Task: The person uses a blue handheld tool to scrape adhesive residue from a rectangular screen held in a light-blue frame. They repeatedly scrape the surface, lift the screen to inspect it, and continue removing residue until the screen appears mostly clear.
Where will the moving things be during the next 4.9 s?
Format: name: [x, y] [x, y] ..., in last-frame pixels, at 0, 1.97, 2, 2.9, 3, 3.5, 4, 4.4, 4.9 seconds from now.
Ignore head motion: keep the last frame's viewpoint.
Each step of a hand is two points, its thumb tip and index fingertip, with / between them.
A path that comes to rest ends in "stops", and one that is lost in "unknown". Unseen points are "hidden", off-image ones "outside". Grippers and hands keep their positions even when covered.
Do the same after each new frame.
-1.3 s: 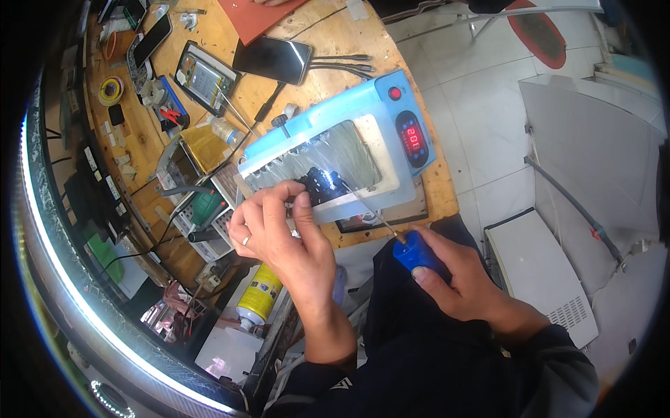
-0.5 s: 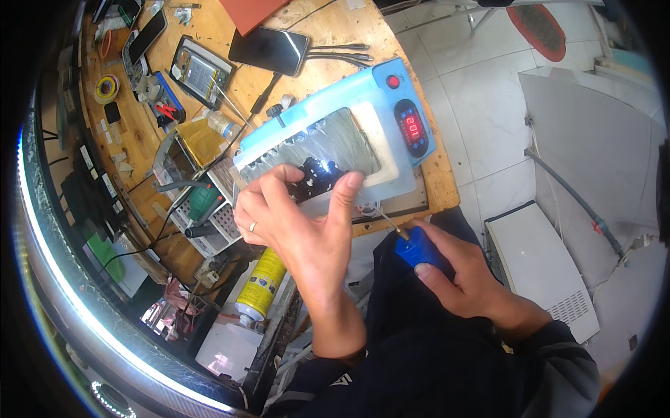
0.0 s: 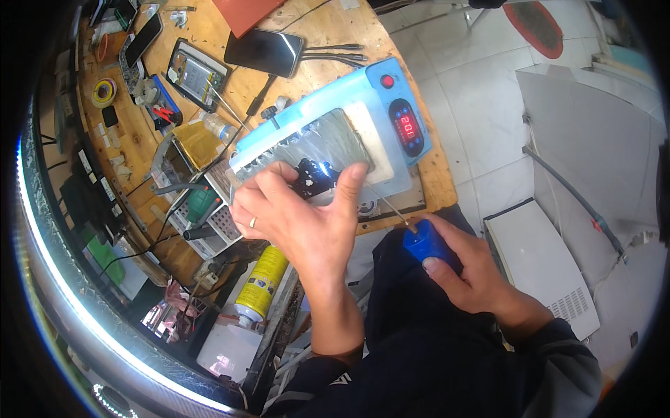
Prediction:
blue handheld glue remover tool with metal rod: [425, 245] [417, 244] [417, 239] [425, 234] [425, 233] [414, 230] [413, 229] [397, 269] [419, 223]
left hand: [359, 174]/[288, 174] [335, 177]/[299, 179] [334, 178]/[298, 179] [348, 168]/[299, 179] [340, 173]/[298, 178] [319, 184]/[304, 184] [268, 163]/[264, 166] [317, 213]/[335, 212] [289, 200]/[286, 193]
right hand: [426, 266]/[426, 216] [421, 262]/[419, 209] [421, 261]/[419, 207] [427, 256]/[425, 204] [428, 255]/[425, 203] [417, 250]/[413, 210] [412, 253]/[401, 206] [396, 290]/[381, 256] [438, 250]/[399, 200]

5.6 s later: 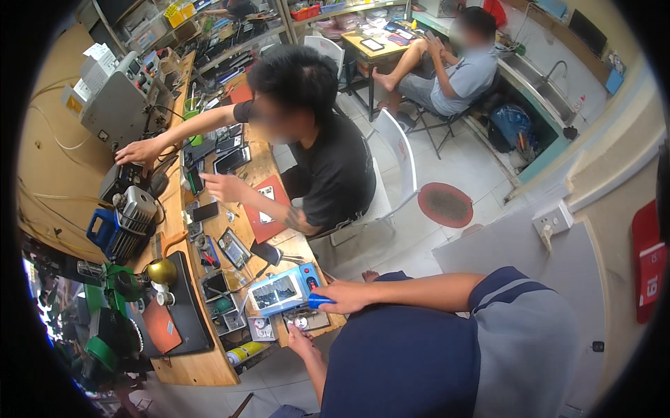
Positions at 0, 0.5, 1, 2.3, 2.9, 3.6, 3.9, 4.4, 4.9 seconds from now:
blue handheld glue remover tool with metal rod: [317, 301] [360, 283] [338, 264] [342, 296] [341, 293] [342, 291] [340, 289] [339, 288] [337, 283]
left hand: [289, 325]/[299, 326] [311, 314]/[310, 315] [312, 337]/[310, 336] [296, 298]/[290, 291] [293, 297]/[288, 292] [293, 297]/[288, 293] [299, 294]/[289, 293] [297, 291]/[290, 292] [293, 291]/[290, 295]
right hand: [321, 309]/[312, 294] [360, 292]/[355, 281] [339, 269]/[328, 265] [342, 297]/[333, 296] [342, 295]/[333, 293] [344, 292]/[334, 292] [341, 291]/[332, 290] [340, 289]/[332, 290] [337, 285]/[330, 285]

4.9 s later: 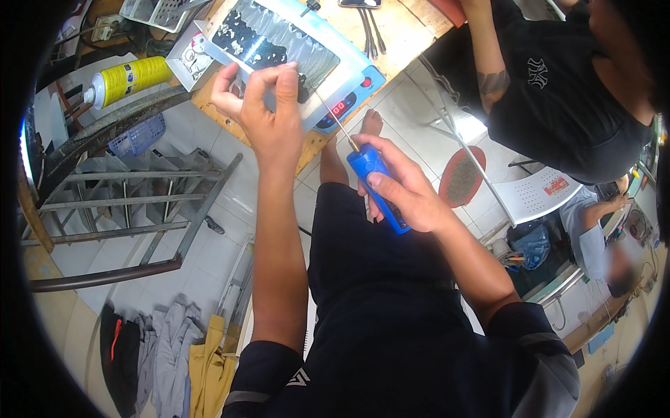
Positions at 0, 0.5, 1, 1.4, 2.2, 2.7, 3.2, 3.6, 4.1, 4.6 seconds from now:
blue handheld glue remover tool with metal rod: [367, 166] [368, 170] [372, 166] [374, 165] [378, 159] [369, 160] [373, 150] [375, 154] [377, 152] [375, 157]
right hand: [367, 176]/[354, 143] [369, 183]/[354, 146] [374, 180]/[358, 142] [375, 178]/[360, 140] [380, 170]/[365, 134] [371, 172]/[356, 136] [373, 160]/[359, 128] [375, 164]/[362, 130] stops

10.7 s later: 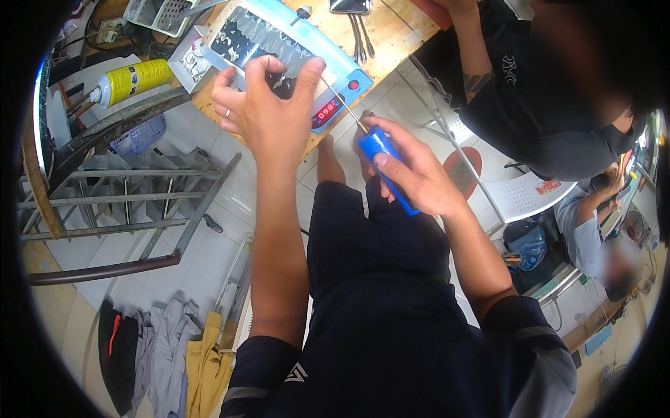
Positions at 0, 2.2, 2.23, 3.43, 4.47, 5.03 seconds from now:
blue handheld glue remover tool with metal rod: [378, 148] [360, 170] [361, 170] [363, 167] [377, 151] [354, 138]
left hand: [314, 70]/[278, 68] [287, 104]/[284, 79] [286, 104]/[283, 79] [285, 98]/[284, 75] [286, 75]/[274, 74] [287, 66]/[274, 51]
right hand: [376, 157]/[366, 124] [359, 179]/[350, 146] [359, 180]/[349, 146] [362, 178]/[351, 143] [374, 164]/[364, 128] [351, 150]/[343, 119]

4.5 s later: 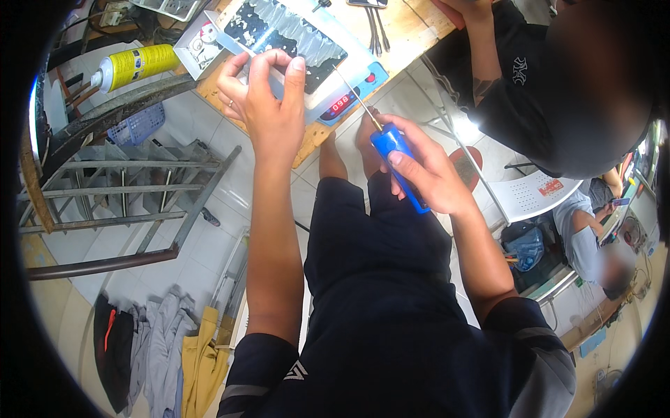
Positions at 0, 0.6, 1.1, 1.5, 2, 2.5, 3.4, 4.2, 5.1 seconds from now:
blue handheld glue remover tool with metal rod: [390, 145] [368, 132] [374, 132] [374, 134] [379, 132] [379, 132] [392, 127] [390, 130] [384, 129]
left hand: [301, 64]/[287, 63] [303, 55]/[290, 39] [310, 52]/[286, 40] [310, 65]/[287, 46] [318, 58]/[287, 42] [322, 55]/[284, 40] [326, 54]/[281, 34] [326, 60]/[278, 37] [317, 52]/[283, 40]
right hand: [388, 158]/[378, 122] [366, 143]/[356, 112] [373, 142]/[362, 110] [374, 143]/[365, 112] [379, 142]/[370, 110] [380, 142]/[370, 109] [392, 136]/[380, 103] [391, 140]/[378, 107] [386, 140]/[375, 107]

